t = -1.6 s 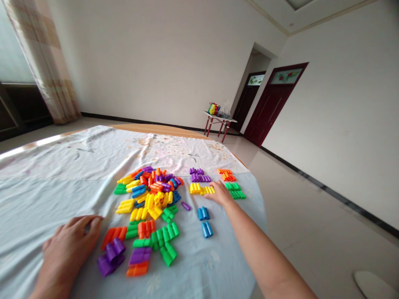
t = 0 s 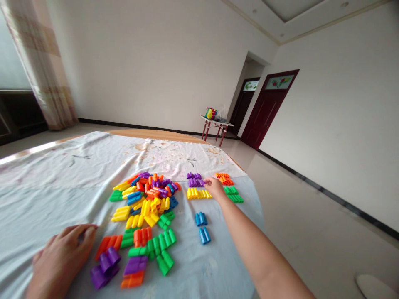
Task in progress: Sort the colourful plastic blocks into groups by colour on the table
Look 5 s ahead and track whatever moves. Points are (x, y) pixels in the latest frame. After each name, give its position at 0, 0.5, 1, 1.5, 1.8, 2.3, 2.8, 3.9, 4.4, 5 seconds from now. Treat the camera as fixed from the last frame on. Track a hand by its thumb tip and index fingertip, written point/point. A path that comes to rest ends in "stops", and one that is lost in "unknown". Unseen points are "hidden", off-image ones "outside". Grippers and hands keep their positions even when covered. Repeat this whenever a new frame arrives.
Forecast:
two-peg purple block: (136, 265) (136, 265) (136, 265) (136, 265) (136, 267) (150, 245) (170, 230) (162, 236) (161, 232) (207, 178)
right hand: (206, 185)/(203, 182) (200, 182)/(198, 182) (203, 179)/(199, 179) (152, 244)/(149, 238) (137, 285)/(135, 262) (156, 245)/(148, 241) (170, 229)/(166, 220) (162, 245)/(160, 234) (163, 243)/(160, 227) (211, 182)/(204, 175)

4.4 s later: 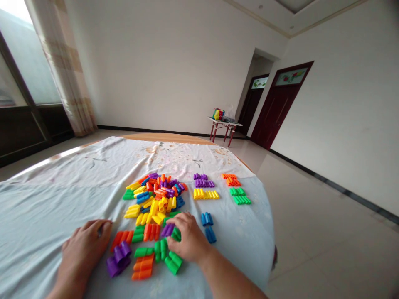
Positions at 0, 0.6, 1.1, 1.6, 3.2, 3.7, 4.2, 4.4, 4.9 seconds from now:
two-peg purple block: (168, 230) (213, 179) (208, 182) stops
two-peg green block: (176, 235) (176, 235) (176, 235) (176, 235) (242, 198) (242, 198) (243, 201) stops
right hand: (170, 241)/(166, 225) (217, 183)/(210, 176) (211, 185)/(205, 177) (177, 230)/(170, 225) (246, 201)/(240, 193) (246, 202)/(239, 194) (220, 201)/(213, 195) (181, 223)/(175, 219) (176, 226)/(170, 216)

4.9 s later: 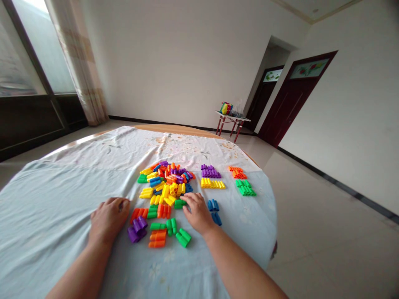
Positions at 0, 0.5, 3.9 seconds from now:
two-peg green block: (180, 204) (183, 213) (252, 190)
right hand: (185, 207)/(179, 198) (188, 206)/(179, 203) (226, 188)/(222, 185)

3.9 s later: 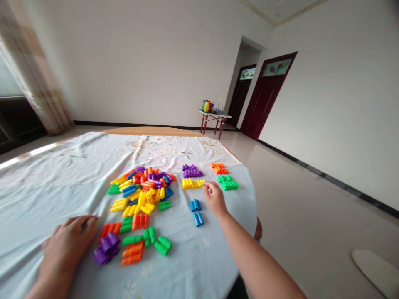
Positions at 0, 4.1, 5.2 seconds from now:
two-peg green block: (163, 245) (225, 183) (230, 187)
two-peg orange block: (132, 259) (132, 259) (155, 240)
two-peg orange block: (133, 249) (133, 249) (149, 238)
right hand: (207, 187)/(202, 185) (220, 183)/(219, 181) (151, 249)/(148, 234)

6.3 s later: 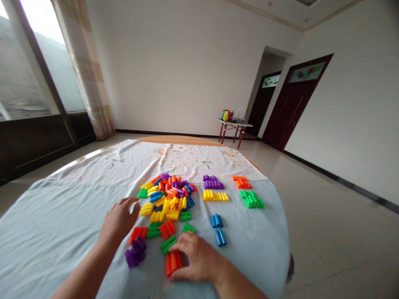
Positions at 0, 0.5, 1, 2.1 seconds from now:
two-peg orange block: (178, 262) (173, 258) (175, 263) (179, 249)
two-peg orange block: (170, 264) (167, 259) (167, 266) (170, 252)
pile of mixed-colour blocks: (167, 199) (170, 199) (167, 204) (164, 211)
left hand: (139, 204)/(140, 200) (178, 177)/(173, 175) (179, 195)/(174, 195) (137, 209)/(137, 206)
right hand: (169, 286)/(168, 252) (168, 266)/(166, 253) (165, 286)/(166, 251) (173, 275)/(172, 240)

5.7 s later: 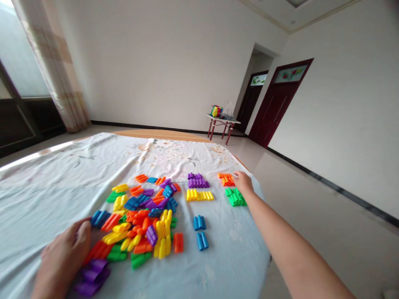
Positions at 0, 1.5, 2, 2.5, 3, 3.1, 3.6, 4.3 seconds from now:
two-peg purple block: (152, 235) (158, 232) (167, 219) (212, 181) (210, 182) (209, 182) (208, 182) (204, 185)
right hand: (234, 178)/(232, 175) (159, 244)/(157, 232) (172, 227)/(165, 210) (214, 186)/(208, 177) (214, 185)/(207, 179) (213, 185)/(206, 179) (213, 186)/(205, 179) (172, 216)/(168, 211)

